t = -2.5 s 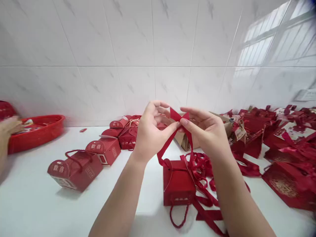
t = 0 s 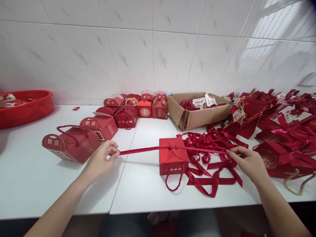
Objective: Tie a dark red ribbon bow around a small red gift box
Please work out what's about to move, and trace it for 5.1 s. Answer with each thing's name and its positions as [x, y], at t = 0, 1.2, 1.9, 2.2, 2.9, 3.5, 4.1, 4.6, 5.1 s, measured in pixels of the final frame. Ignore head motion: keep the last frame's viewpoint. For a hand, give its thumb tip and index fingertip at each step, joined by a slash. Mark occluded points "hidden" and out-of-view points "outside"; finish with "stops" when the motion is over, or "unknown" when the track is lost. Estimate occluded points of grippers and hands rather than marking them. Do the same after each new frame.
small red gift box with rope handle: [173, 157] [175, 154] [175, 153] [174, 153] [174, 155] [174, 155] [175, 157] [179, 162] [179, 165]
dark red satin ribbon: [172, 148] [173, 147] [173, 148] [173, 147] [172, 147] [172, 148] [174, 149] [180, 144] [180, 142]
right hand: [228, 152]/[230, 155] [180, 164]/[173, 141] [183, 150]/[195, 158] [184, 147]/[195, 155] [187, 151]/[190, 155] [190, 145]/[193, 155] [195, 146]/[204, 152] [189, 145]/[183, 148] [193, 145]/[190, 148]

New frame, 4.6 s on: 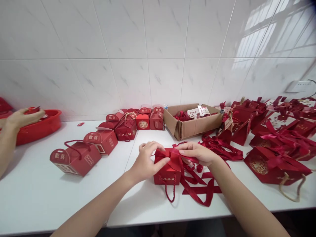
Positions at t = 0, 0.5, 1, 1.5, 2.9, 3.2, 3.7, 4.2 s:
left hand: [167, 156]/[162, 153] [162, 150]/[164, 150] [163, 150]/[160, 156] [164, 146]/[160, 152] [162, 156]/[157, 160] [161, 154]/[161, 160] [167, 132]/[168, 127] [168, 151]/[165, 153]
right hand: [179, 154]/[175, 156] [182, 154]/[181, 156] [198, 168]/[202, 175] [173, 154]/[177, 159] [169, 152]/[169, 155] [169, 155]/[168, 157] [168, 155]/[170, 163] [168, 155]/[172, 151]

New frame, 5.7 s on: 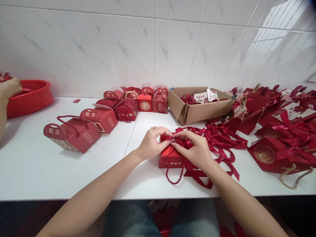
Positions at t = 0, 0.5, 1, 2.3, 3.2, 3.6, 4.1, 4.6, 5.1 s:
left hand: [172, 140]/[173, 140] [173, 139]/[173, 139] [171, 138]/[173, 140] [168, 138]/[168, 139] [170, 142]/[171, 141] [170, 145]/[171, 144] [168, 145]/[170, 142] [166, 144]/[168, 141] [170, 144]/[169, 137]
right hand: [175, 143]/[174, 137] [176, 142]/[175, 138] [175, 140]/[174, 144] [180, 138]/[178, 132] [176, 143]/[172, 133] [178, 142]/[178, 140] stops

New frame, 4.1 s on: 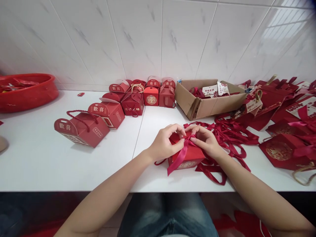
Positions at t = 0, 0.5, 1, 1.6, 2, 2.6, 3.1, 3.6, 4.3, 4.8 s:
dark red satin ribbon: [187, 139] [185, 139] [187, 138] [187, 142] [186, 144] [186, 142] [184, 139] [184, 135] [188, 131] [189, 134]
left hand: [181, 140]/[184, 138] [179, 139]/[182, 136] [183, 140]/[184, 132] [187, 140]/[185, 128] [187, 141]/[187, 128] [184, 135]/[189, 130] [183, 129]/[188, 129] [186, 126]/[187, 127] [190, 138]/[185, 132] [186, 131]/[183, 129]
right hand: [191, 139]/[193, 137] [192, 137]/[193, 136] [191, 138]/[193, 137] [190, 136]/[200, 140] [191, 141]/[201, 140] [193, 138]/[202, 142] [189, 140]/[205, 142] [190, 137]/[204, 141] [194, 134]/[201, 139] [197, 131]/[207, 137]

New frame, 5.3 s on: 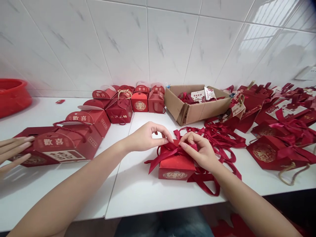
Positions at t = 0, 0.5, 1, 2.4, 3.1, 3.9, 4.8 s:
small red gift box with rope handle: [177, 165] [176, 165] [173, 167] [175, 161] [171, 156] [170, 158] [170, 159]
dark red satin ribbon: [176, 145] [176, 145] [179, 145] [181, 141] [177, 136] [177, 139] [176, 141]
left hand: [170, 142]/[173, 143] [175, 139]/[174, 139] [182, 148]/[179, 149] [180, 148]/[176, 147] [175, 138]/[170, 142] [174, 141]/[169, 144] [175, 145]/[171, 147]
right hand: [182, 143]/[196, 148] [183, 142]/[196, 149] [185, 138]/[188, 148] [192, 131]/[188, 134] [180, 142]/[179, 142] [184, 152]/[191, 156] [181, 138]/[193, 147]

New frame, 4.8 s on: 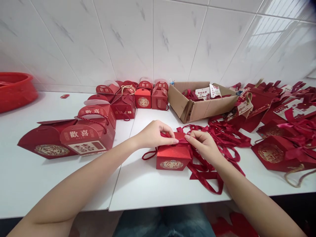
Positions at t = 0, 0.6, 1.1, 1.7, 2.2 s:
small red gift box with rope handle: [173, 155] [172, 156] [174, 155] [302, 114] [284, 127]
dark red satin ribbon: [180, 138] [172, 140] [172, 138] outside [302, 119]
left hand: [179, 142]/[175, 144] [173, 124]/[171, 132] [160, 133]/[160, 134] stops
right hand: [185, 135]/[197, 145] [193, 133]/[191, 129] [181, 168]/[182, 131] [303, 113]/outside [257, 118]/[279, 112]

